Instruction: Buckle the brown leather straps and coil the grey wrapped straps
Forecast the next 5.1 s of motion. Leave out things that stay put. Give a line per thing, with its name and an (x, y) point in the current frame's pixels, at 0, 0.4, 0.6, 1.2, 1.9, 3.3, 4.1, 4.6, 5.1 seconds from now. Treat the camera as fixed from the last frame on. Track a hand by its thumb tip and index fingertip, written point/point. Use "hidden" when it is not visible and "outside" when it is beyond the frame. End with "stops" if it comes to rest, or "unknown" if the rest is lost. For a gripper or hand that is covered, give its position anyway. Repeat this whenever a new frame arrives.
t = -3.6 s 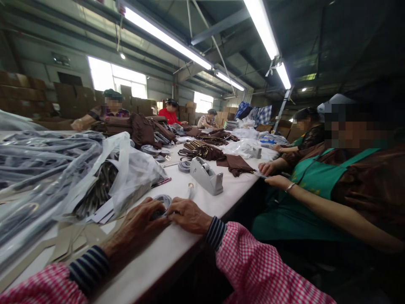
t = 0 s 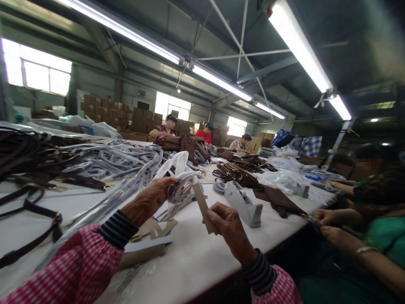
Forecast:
grey wrapped strap: (182, 191) (192, 196) (192, 203) (205, 233) (202, 231) (197, 223) (198, 217) (196, 214) (195, 211)
cardboard strip: (204, 208) (203, 215) (203, 215) (205, 226) (205, 233) (199, 229) (200, 218) (200, 218) (199, 215)
left hand: (183, 181)/(183, 184) (195, 191)/(194, 198) (197, 196)/(195, 204) (207, 239)/(203, 241) (203, 242)/(205, 218) (202, 235)/(197, 238) (201, 219)/(197, 224) (198, 220)/(194, 221) (198, 215)/(193, 219)
right hand: (206, 212)/(208, 221) (204, 213)/(206, 222) (205, 204)/(203, 214) (210, 242)/(207, 248) (206, 238)/(206, 228) (204, 232)/(203, 234) (206, 232)/(198, 213) (260, 200)/(260, 205) (255, 199)/(258, 203)

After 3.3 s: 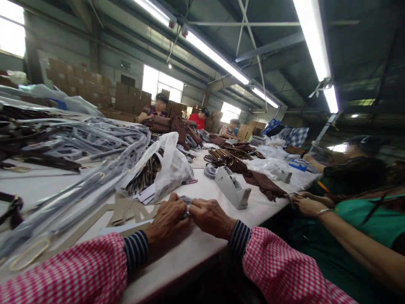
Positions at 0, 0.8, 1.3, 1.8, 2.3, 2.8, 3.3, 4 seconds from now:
grey wrapped strap: (186, 205) (187, 200) (185, 197) (184, 194) (186, 190) (187, 192) (192, 192) (190, 203)
cardboard strip: (187, 211) (189, 201) (189, 201) (188, 198) (186, 193) (191, 192) (195, 195) (195, 195)
left hand: (191, 216)/(185, 219) (190, 202)/(186, 207) (187, 203)/(183, 204) (187, 198)/(182, 202) (186, 194)/(180, 200) (191, 192)/(186, 198) (195, 198)/(189, 202) (199, 194)/(191, 205)
right hand: (193, 214)/(191, 216) (195, 214)/(187, 196) (249, 184)/(249, 188) (244, 183)/(247, 187) (251, 185)/(251, 189) (244, 202)/(250, 207) (197, 197)/(201, 205) (199, 197)/(200, 204)

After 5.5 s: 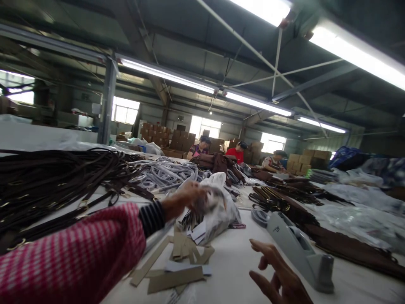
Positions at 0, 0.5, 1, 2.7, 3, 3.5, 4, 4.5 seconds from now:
grey wrapped strap: hidden (158, 225) (165, 226) outside (292, 281) (282, 273) (263, 231) (260, 199)
left hand: (209, 193)/(207, 195) (174, 202)/(172, 199) (200, 193)/(196, 196) (300, 219)/(311, 242) (289, 213)/(286, 222) (266, 186)/(275, 205) (254, 174)/(258, 188) (244, 180)/(244, 186)

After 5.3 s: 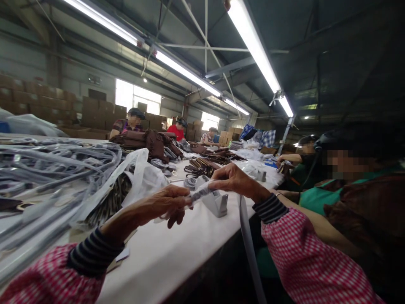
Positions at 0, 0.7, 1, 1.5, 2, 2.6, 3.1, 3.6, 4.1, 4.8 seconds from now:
grey wrapped strap: (201, 192) (196, 177) (177, 202) (194, 208) (213, 208) (189, 186) (191, 200) (187, 192) (193, 195) (190, 206)
left hand: (194, 198)/(191, 210) (191, 187)/(196, 192) (189, 176)/(187, 177) (190, 203)/(196, 205) (212, 214)/(203, 225) (189, 170)/(190, 183) (195, 194)/(190, 202) (194, 174)/(193, 191) (197, 198)/(192, 205) (198, 186)/(200, 201)
right hand: (208, 185)/(212, 190) (207, 173)/(208, 176) (169, 200)/(168, 208) (184, 212)/(179, 228) (217, 203)/(223, 202) (193, 197)/(189, 206) (199, 216)/(198, 220) (200, 194)/(193, 206) (200, 219)/(195, 233) (194, 220)/(188, 227)

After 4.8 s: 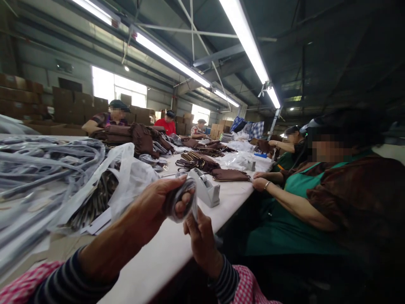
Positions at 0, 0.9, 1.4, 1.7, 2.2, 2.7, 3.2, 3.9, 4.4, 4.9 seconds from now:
grey wrapped strap: (182, 199) (168, 223) (161, 232) (169, 236) (171, 229) (171, 216) (169, 219) (167, 215) (167, 219) (169, 220)
left hand: (189, 178)/(192, 193) (178, 249)/(173, 241) (159, 246)/(160, 250) (161, 235)/(164, 238) (166, 239)/(167, 242) (165, 230)/(173, 224) (168, 230)/(167, 230) (171, 229)/(166, 231) (170, 229)/(165, 232) (174, 233)/(170, 228)
right hand: (187, 212)/(181, 219) (190, 237)/(188, 252) (180, 236)/(181, 233) (175, 240)/(173, 232) (178, 236)/(171, 227) (173, 228)/(168, 225) (185, 230)/(186, 226) (167, 232)/(162, 228) (175, 227)/(177, 230) (173, 226)/(173, 224)

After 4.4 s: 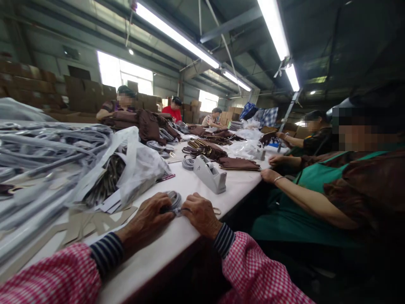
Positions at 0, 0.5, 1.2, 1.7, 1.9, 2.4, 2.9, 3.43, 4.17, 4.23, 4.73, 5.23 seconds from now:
grey wrapped strap: (172, 202) (174, 203) (171, 201) (91, 146) (97, 153) (138, 169) (162, 188) (162, 189) (166, 190) (167, 190) (171, 195) (174, 203)
cardboard strip: hidden hidden (95, 243) (85, 253) (77, 256) (165, 201) (178, 205) (178, 200) (174, 199) (174, 199) (175, 206) (176, 201)
left hand: (175, 211)/(170, 214) (179, 216)/(176, 211) (174, 207)/(173, 209) (91, 140)/(82, 152) (93, 140)/(89, 148) (138, 158)/(134, 166) (165, 178)/(165, 185) (163, 179)/(166, 182) unknown
right hand: (180, 210)/(182, 212) (178, 209)/(178, 207) (178, 201)/(175, 201) (98, 249)/(96, 240) (84, 262)/(93, 252) (174, 202)/(174, 209) (190, 207)/(190, 212) (189, 201)/(185, 205) (176, 207)/(178, 214) (177, 206)/(179, 213) (183, 205)/(179, 210) (179, 211)/(181, 216)

